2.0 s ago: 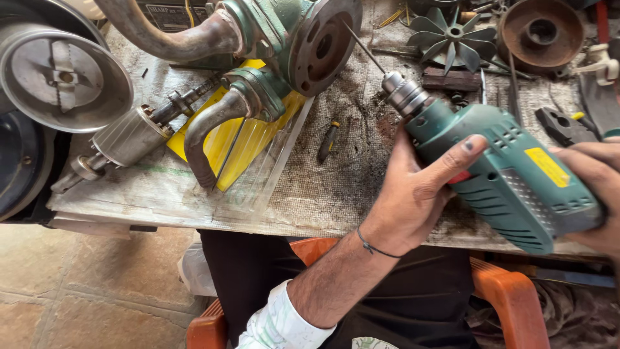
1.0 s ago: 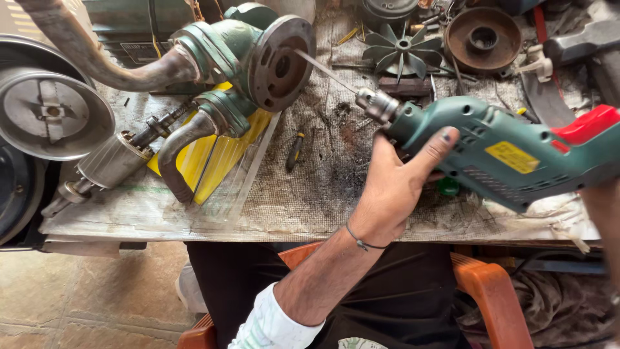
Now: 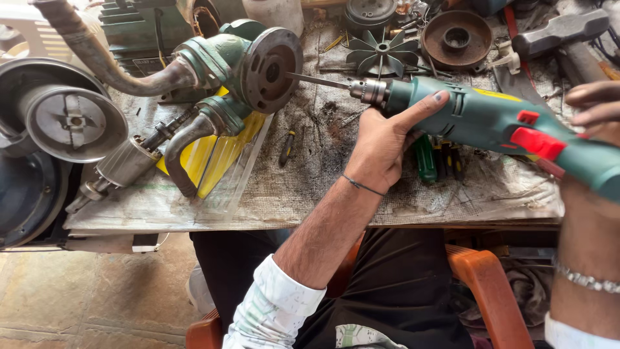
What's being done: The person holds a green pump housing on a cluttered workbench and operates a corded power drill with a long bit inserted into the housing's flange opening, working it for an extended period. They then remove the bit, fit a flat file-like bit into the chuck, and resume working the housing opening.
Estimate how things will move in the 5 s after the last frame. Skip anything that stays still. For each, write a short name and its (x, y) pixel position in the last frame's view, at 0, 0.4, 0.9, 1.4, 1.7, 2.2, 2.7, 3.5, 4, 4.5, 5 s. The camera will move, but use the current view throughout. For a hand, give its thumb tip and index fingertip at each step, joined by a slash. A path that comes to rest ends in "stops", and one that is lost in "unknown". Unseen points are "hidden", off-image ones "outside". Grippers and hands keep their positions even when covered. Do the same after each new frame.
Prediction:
green corded power drill with bit: (484, 121) (481, 131) (506, 140) (474, 147) (468, 150) (464, 162) (480, 163) (461, 174) (460, 180) (466, 180) (468, 175)
left hand: (439, 104)/(431, 101) (448, 105)/(424, 86) (464, 135)/(456, 126) (433, 121)/(427, 129) (425, 137)/(424, 139) (440, 196)/(386, 148) (416, 193)/(375, 149) (418, 214)/(388, 207) (471, 237)/(452, 130) (450, 216)/(479, 134) (474, 216)/(470, 135)
right hand: (563, 125)/(561, 123) (538, 160)/(527, 133) (546, 135)/(560, 95) (512, 199)/(520, 115) (499, 200)/(492, 113) (499, 200)/(490, 125) (506, 203)/(508, 130) (499, 214)/(487, 136) (497, 218)/(484, 135) (515, 201)/(502, 144) (516, 208)/(507, 146)

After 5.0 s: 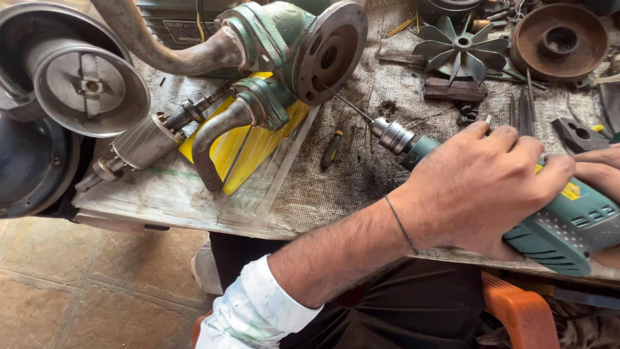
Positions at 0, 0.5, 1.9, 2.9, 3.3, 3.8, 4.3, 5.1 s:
left hand: (527, 252)/(548, 162) (521, 258)/(558, 158) (508, 242)/(549, 158) (517, 240)/(540, 154) (514, 240)/(548, 152) (517, 240)/(545, 152) (532, 249)/(544, 153) (544, 186)/(556, 146)
right hand: (559, 239)/(566, 170) (563, 240)/(562, 166) (579, 235)/(567, 173) (566, 234)/(559, 170) (579, 237)/(560, 169) (579, 236)/(560, 170) (572, 236)/(563, 166) (563, 231)/(564, 170)

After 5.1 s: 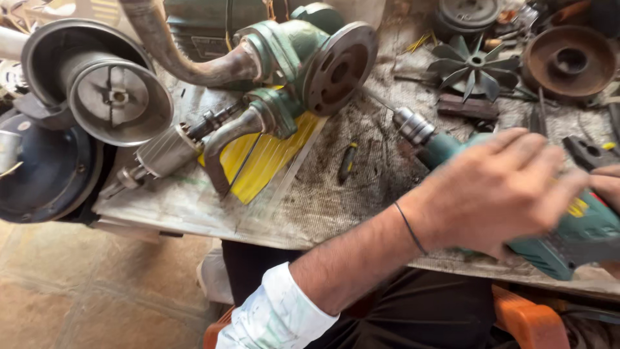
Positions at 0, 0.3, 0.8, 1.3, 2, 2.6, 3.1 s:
green corded power drill with bit: (528, 202) (527, 217) (530, 217) (530, 217) (532, 224) (555, 240) (582, 254)
left hand: (556, 201)/(568, 162) (536, 244)/(575, 183) (544, 241)/(573, 187) (551, 229)/(577, 188) (451, 150)/(461, 140) (509, 160)/(501, 136) (531, 200)/(521, 132)
right hand: (572, 245)/(572, 184) (573, 244)/(586, 192) (567, 250)/(582, 197) (568, 244)/(584, 198) (576, 243)/(605, 207) (586, 253)/outside (586, 266)/outside

